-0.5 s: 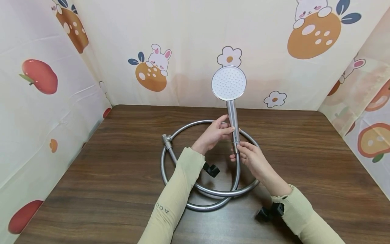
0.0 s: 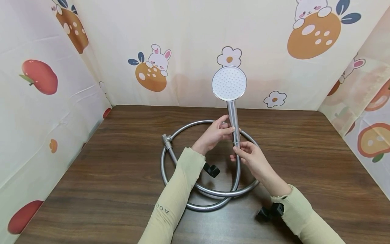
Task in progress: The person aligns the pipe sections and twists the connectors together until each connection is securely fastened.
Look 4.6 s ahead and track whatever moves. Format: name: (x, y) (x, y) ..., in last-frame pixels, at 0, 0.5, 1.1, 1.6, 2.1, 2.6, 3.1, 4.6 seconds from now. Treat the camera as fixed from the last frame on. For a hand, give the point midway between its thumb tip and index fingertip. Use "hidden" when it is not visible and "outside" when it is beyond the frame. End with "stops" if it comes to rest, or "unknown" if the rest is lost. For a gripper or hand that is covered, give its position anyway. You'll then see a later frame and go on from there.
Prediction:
chrome shower head: (231, 98) (231, 99) (231, 98) (232, 99) (231, 100) (230, 105) (230, 107) (225, 116)
left hand: (236, 121) (236, 121) (236, 121) (236, 122) (236, 124) (235, 127) (234, 129) (231, 135)

